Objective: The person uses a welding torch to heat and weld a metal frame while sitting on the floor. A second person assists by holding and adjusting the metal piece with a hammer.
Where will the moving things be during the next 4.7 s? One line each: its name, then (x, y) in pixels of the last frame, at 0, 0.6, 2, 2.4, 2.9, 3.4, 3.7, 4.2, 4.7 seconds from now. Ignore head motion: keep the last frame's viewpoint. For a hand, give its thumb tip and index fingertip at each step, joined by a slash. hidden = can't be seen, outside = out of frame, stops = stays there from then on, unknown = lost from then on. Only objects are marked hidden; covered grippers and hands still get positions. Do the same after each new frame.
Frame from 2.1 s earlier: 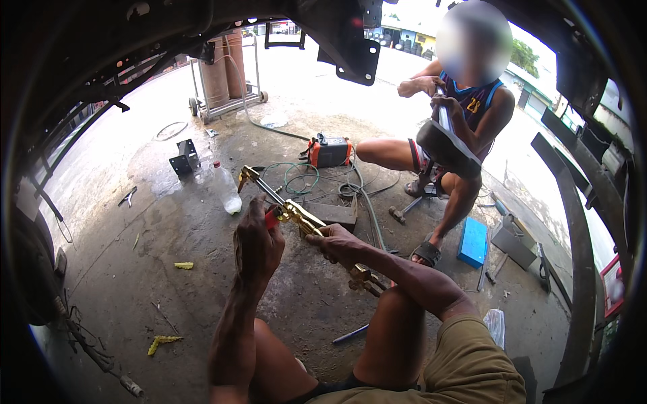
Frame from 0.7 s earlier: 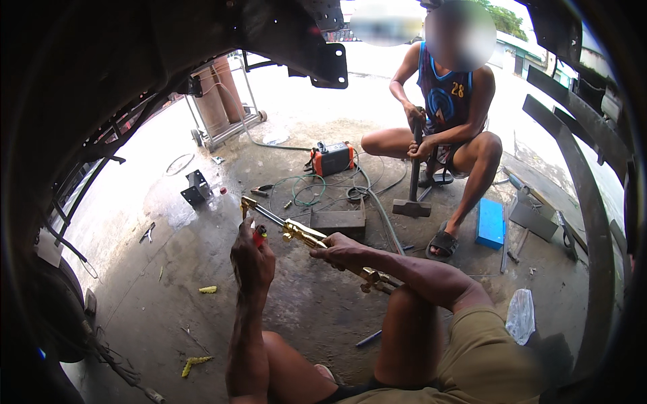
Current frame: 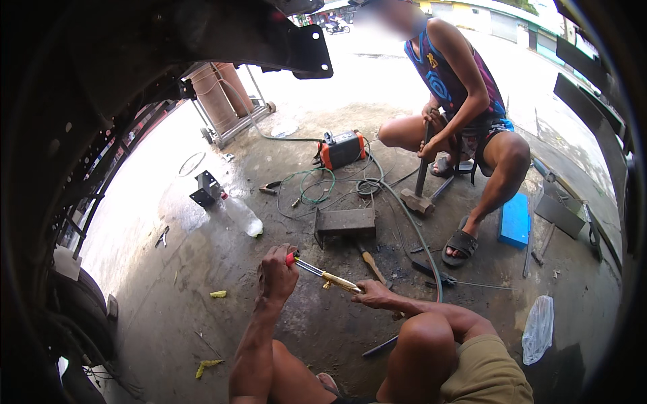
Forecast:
brass gas torch: (342, 283) (336, 256) (279, 244) (321, 229) (339, 220) (366, 211) (382, 208) (388, 204) (388, 197)
red lighter: (290, 259) (319, 269) (268, 246) (316, 243) (333, 245) (359, 274) (369, 285) (369, 282) (316, 246)
left hand: (291, 254)/(291, 247) (328, 267)/(318, 279) (280, 236)/(287, 241) (327, 237)/(330, 242) (349, 238)/(346, 239) (369, 267)/(370, 276) (380, 279)/(372, 284) (384, 276)/(373, 288) (331, 237)/(328, 252)
right hand: (351, 299)/(355, 294) (338, 274)/(340, 272) (572, 149)/(562, 165) (336, 237)/(323, 266) (364, 223)/(345, 260) (388, 209)/(363, 237) (405, 204)/(378, 228) (411, 205)/(383, 228) (414, 205)/(382, 231)

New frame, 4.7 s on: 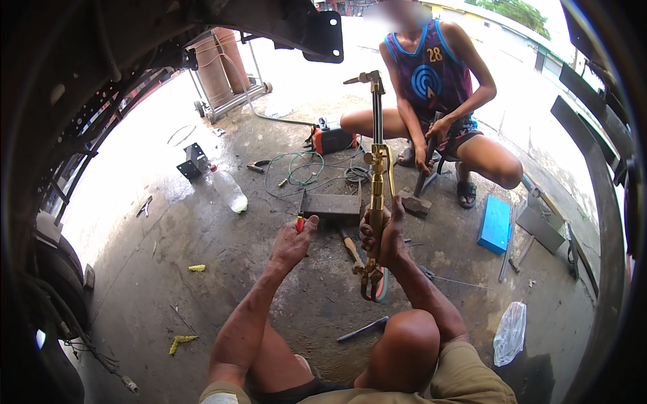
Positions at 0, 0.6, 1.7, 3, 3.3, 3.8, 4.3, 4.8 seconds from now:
brass gas torch: (377, 184) (360, 186) (364, 183) (368, 156) (358, 144) (352, 137) (355, 135) (364, 136)
red lighter: (300, 224) (262, 192) (345, 269) (360, 111) (348, 92) (331, 87) (333, 87) (338, 92)
left hand: (317, 217)/(311, 232) (260, 201)/(263, 202) (364, 266)/(364, 265) (369, 117)/(346, 127) (358, 92)/(340, 107) (339, 84)/(326, 106) (346, 82)/(336, 105) (349, 84)/(343, 112)
right hand: (402, 195)/(367, 216) (387, 200)/(354, 226) (395, 191)/(361, 224) (394, 159)/(357, 188) (383, 139)/(351, 169) (373, 133)/(348, 166) (376, 126)/(351, 159) (384, 130)/(358, 166)

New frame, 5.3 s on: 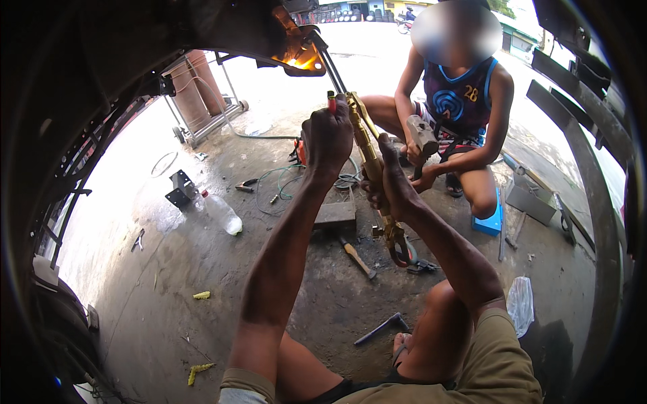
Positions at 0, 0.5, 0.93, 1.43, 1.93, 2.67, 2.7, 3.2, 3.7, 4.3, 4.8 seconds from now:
brass gas torch: (366, 143) (368, 149) (361, 149) (358, 146) (363, 152) (362, 156) (360, 155) (363, 151) stops
red lighter: (332, 102) (335, 112) (331, 114) (333, 114) (337, 121) (351, 232) (350, 232) (355, 229) (354, 229) (360, 229) (360, 229)
left hand: (343, 95)/(344, 123) (346, 105)/(343, 136) (349, 104)/(343, 132) (345, 103)/(340, 128) (349, 111)/(346, 139) (366, 229)/(375, 236) (367, 231)/(376, 238) (376, 233)/(380, 236) stops
right hand: (385, 135)/(364, 173) (389, 146)/(366, 183) (387, 143)/(361, 181) (380, 144)/(354, 181) (387, 150)/(362, 188) (382, 151)/(358, 188) (382, 151)/(358, 188) (385, 146)/(361, 184) stops

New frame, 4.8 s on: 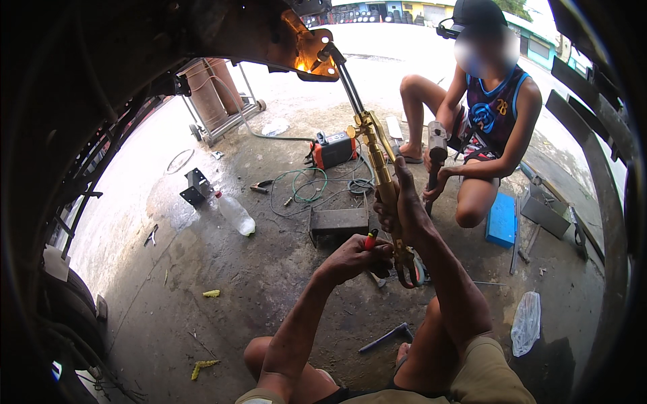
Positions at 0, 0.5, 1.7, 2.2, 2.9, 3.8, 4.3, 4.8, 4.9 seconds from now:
brass gas torch: (378, 160) (378, 159) (379, 158) (380, 159) (383, 157) (370, 161) (362, 162) (370, 164) (371, 164)
red lighter: (370, 240) (371, 240) (374, 239) (375, 239) (376, 238) (393, 237) hidden hidden hidden
left hand: (389, 246)/(394, 250) (391, 246)/(395, 250) (393, 245)/(398, 250) (393, 246)/(398, 250) (395, 243)/(401, 250) (417, 256)/(419, 243) (424, 240)/(425, 216) (431, 235)/(431, 218) (432, 235)/(432, 217)
right hand: (400, 157)/(378, 194) (401, 157)/(379, 194) (402, 157)/(380, 193) (404, 156)/(382, 194) (406, 156)/(385, 193) (383, 198)/(392, 192) (378, 194)/(385, 185) (386, 194)/(393, 185) (386, 194)/(393, 185)

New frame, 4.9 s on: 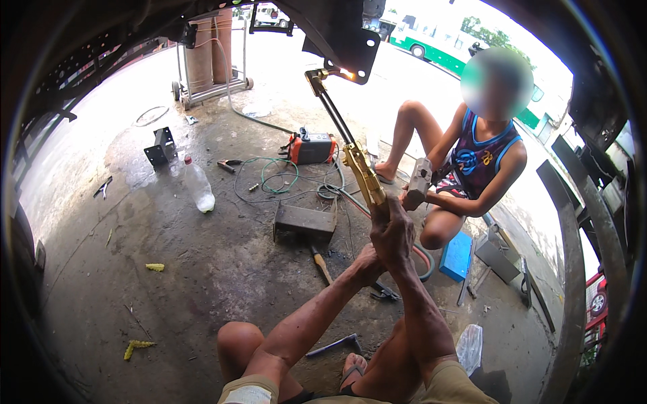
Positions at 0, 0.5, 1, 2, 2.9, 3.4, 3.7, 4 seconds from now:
brass gas torch: (364, 173) (363, 170) (365, 171) (368, 175) (336, 154) (337, 148) (333, 158) (338, 161)
red lighter: hidden hidden hidden (310, 204) (284, 208) (277, 213) (285, 212) (291, 214)
left hand: (404, 254)/(405, 238) (404, 250)/(406, 231) (407, 250)/(406, 234) (317, 187)/(330, 186) (286, 188)/(301, 187) (279, 191)/(295, 191) (289, 192)/(305, 192) (294, 193)/(311, 195)
right hand: (374, 206)/(383, 199) (375, 205)/(383, 196) (377, 206)/(386, 195) (378, 207)/(387, 195) (344, 180)/(353, 175) (342, 175)/(350, 172) (342, 184)/(349, 181) (347, 190)/(356, 184)

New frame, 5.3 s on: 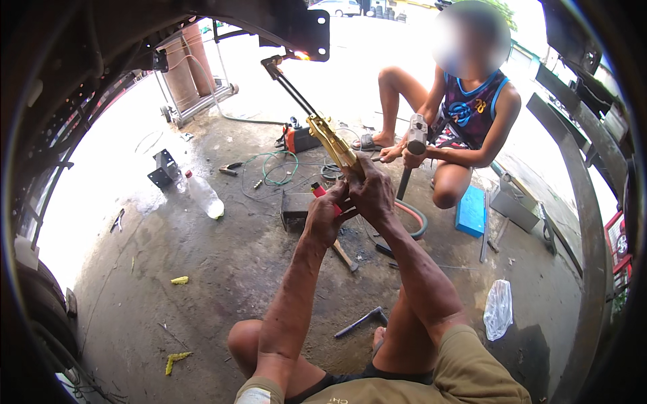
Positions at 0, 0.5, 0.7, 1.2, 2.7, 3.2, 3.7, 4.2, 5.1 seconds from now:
red lighter: (322, 195) (324, 195) (326, 195) (331, 196) stops
left hand: (337, 182)/(351, 178) (340, 182)/(353, 181) (342, 182)/(354, 182) (348, 183)/(360, 182) (351, 181)/(365, 178) (353, 181)/(367, 178) (351, 181)/(366, 179) (348, 181)/(360, 175) (351, 181)/(365, 180)
right hand: (346, 171)/(355, 166) (348, 172)/(355, 159) (349, 172)/(356, 159) (352, 172)/(361, 159) (354, 170)/(364, 152) stops

